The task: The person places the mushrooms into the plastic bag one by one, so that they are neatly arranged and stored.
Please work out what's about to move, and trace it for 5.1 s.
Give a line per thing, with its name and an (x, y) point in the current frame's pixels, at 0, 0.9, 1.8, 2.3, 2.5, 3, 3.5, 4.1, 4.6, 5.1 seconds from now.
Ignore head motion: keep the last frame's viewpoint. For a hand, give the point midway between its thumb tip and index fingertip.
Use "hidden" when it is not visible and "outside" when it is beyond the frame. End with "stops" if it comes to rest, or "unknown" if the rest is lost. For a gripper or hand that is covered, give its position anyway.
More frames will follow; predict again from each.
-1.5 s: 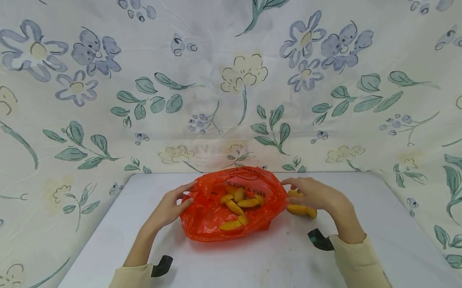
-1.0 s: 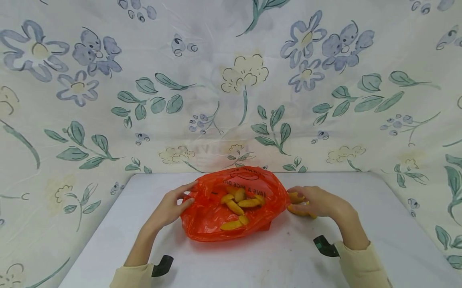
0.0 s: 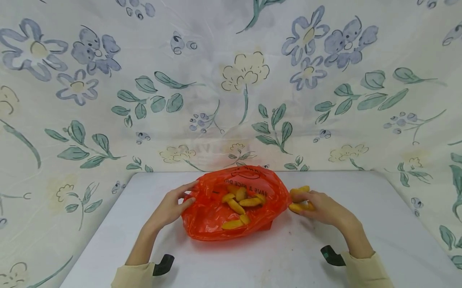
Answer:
slender yellow mushroom: (301, 207) (305, 210) (313, 212) (313, 212) (313, 212) (314, 211) (314, 206) (313, 200) (312, 196) (310, 194)
right hand: (282, 205) (292, 212) (301, 214) (301, 213) (301, 213) (301, 212) (301, 207) (301, 203) (301, 198) (298, 196)

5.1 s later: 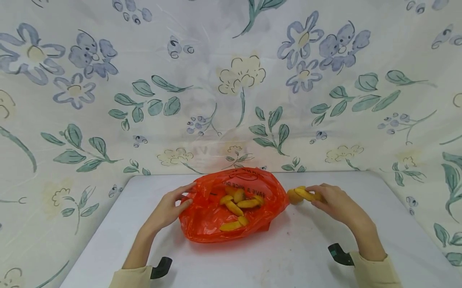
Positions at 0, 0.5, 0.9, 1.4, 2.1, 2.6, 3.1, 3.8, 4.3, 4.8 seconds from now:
slender yellow mushroom: (307, 194) (303, 188) (300, 184) (295, 172) (286, 167) (275, 167) (260, 173) (238, 185) (229, 197) (224, 207)
right hand: (295, 196) (292, 190) (289, 186) (285, 176) (276, 169) (265, 170) (250, 175) (228, 188) (219, 199) (214, 207)

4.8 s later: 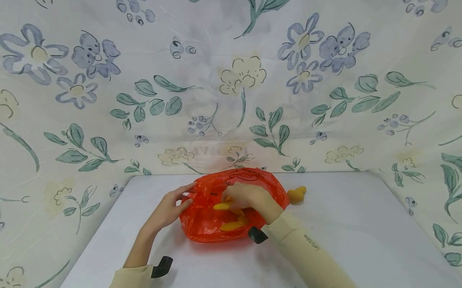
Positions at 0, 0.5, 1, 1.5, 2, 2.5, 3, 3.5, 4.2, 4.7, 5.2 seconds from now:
slender yellow mushroom: (224, 206) (220, 211) (219, 217) (220, 221) stops
right hand: (215, 207) (211, 212) (209, 217) (211, 214) (217, 209) (222, 205) (227, 199) (235, 195) (262, 185) (271, 188) (276, 194)

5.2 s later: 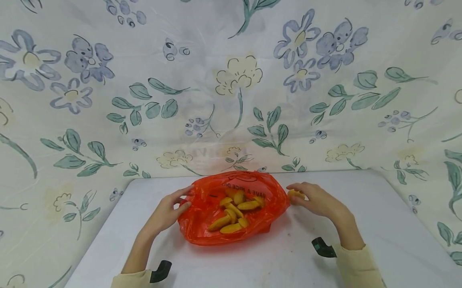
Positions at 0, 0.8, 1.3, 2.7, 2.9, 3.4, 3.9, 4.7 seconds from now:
plump yellow mushroom: (295, 194) (295, 196) (296, 196) (297, 196) (297, 194) (298, 191) (300, 188) (303, 182)
right hand: (276, 194) (279, 196) (280, 195) (282, 196) (282, 194) (284, 191) (286, 186) (290, 182)

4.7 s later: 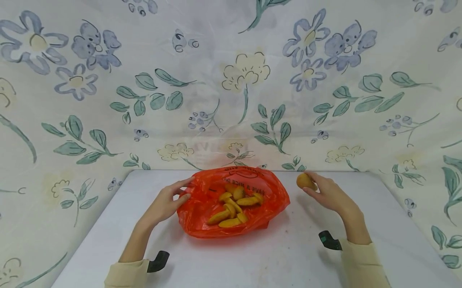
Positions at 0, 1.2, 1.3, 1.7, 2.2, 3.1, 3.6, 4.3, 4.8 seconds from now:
plump yellow mushroom: (305, 181) (295, 166) (293, 166) (287, 166) (274, 169) (257, 178) (249, 184) (242, 193) (238, 196)
right hand: (290, 181) (280, 167) (279, 166) (274, 166) (259, 171) (243, 179) (235, 186) (227, 194) (223, 196)

